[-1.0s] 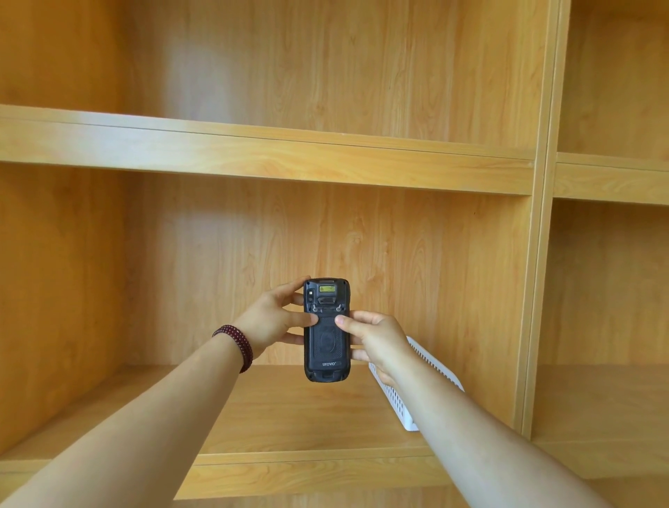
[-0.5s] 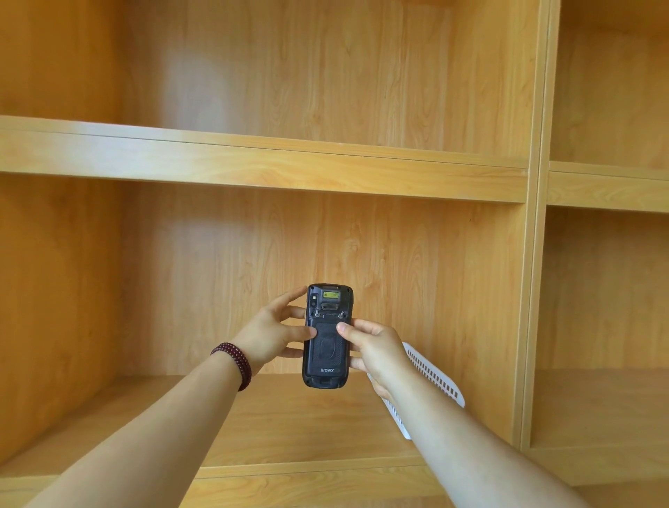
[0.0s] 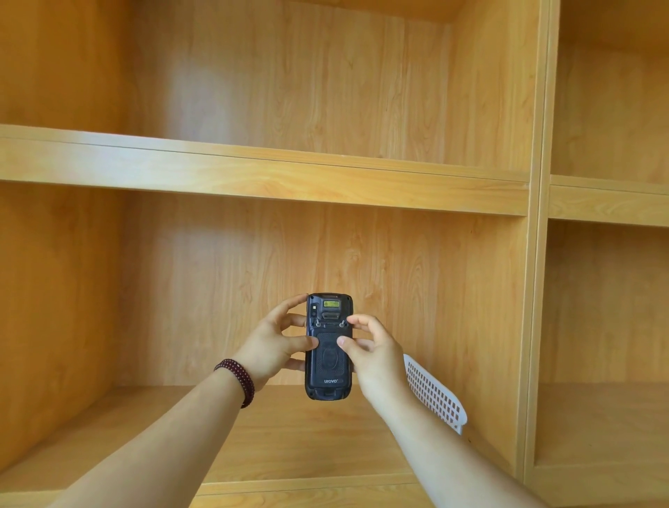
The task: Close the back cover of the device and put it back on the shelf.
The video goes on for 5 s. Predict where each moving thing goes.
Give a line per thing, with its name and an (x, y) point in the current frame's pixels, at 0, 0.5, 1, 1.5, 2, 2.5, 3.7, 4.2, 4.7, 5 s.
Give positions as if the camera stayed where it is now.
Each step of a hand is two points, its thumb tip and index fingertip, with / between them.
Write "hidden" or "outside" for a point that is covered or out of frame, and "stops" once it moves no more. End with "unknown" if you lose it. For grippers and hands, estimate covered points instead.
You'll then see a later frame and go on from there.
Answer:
left hand: (318, 342)/(312, 297) (321, 341)/(316, 294) (324, 342)/(322, 294) (319, 345)/(315, 299) (320, 348)/(317, 301) (318, 348)/(312, 301) (323, 332)/(334, 333) (317, 333)/(331, 332) (311, 342)/(327, 328) (307, 356)/(328, 328)
right hand: (339, 337)/(342, 319) (342, 336)/(341, 320) (345, 339)/(352, 329) (341, 342)/(346, 333) (340, 343)/(349, 336) (337, 346)/(349, 346) (341, 357)/(349, 324) (338, 352)/(341, 320) stops

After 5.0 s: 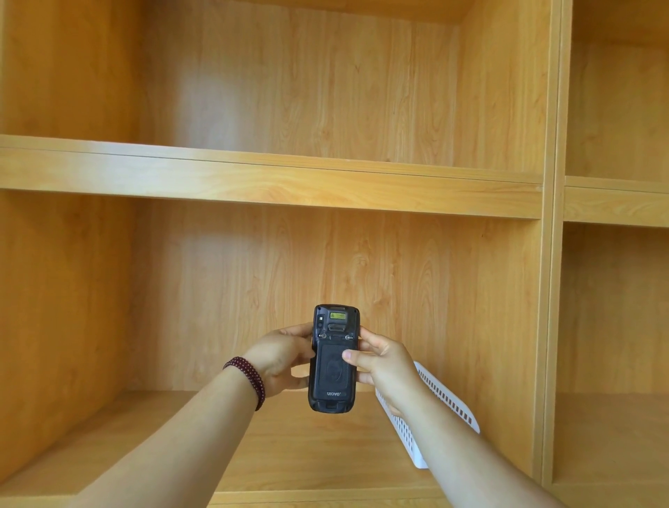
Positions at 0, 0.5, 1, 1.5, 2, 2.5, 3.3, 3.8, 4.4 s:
black handheld scanner device: (333, 358) (332, 359) (331, 360) (332, 352) (332, 341) (334, 339) (316, 386) (312, 411) (313, 429)
left hand: (312, 364)/(334, 335) (321, 346)/(337, 331) (317, 349)/(334, 331) (330, 333)/(326, 317) (328, 332)/(322, 309) (333, 365)/(316, 304) (311, 392)/(305, 391) (307, 413)/(299, 416) (308, 428)/(298, 430)
right hand: (344, 357)/(348, 327) (343, 359)/(350, 326) (340, 359)/(346, 326) (339, 339)/(336, 326) (337, 338)/(332, 329) (339, 361)/(334, 332) (320, 392)/(320, 389) (316, 415)/(322, 414) (318, 425)/(332, 423)

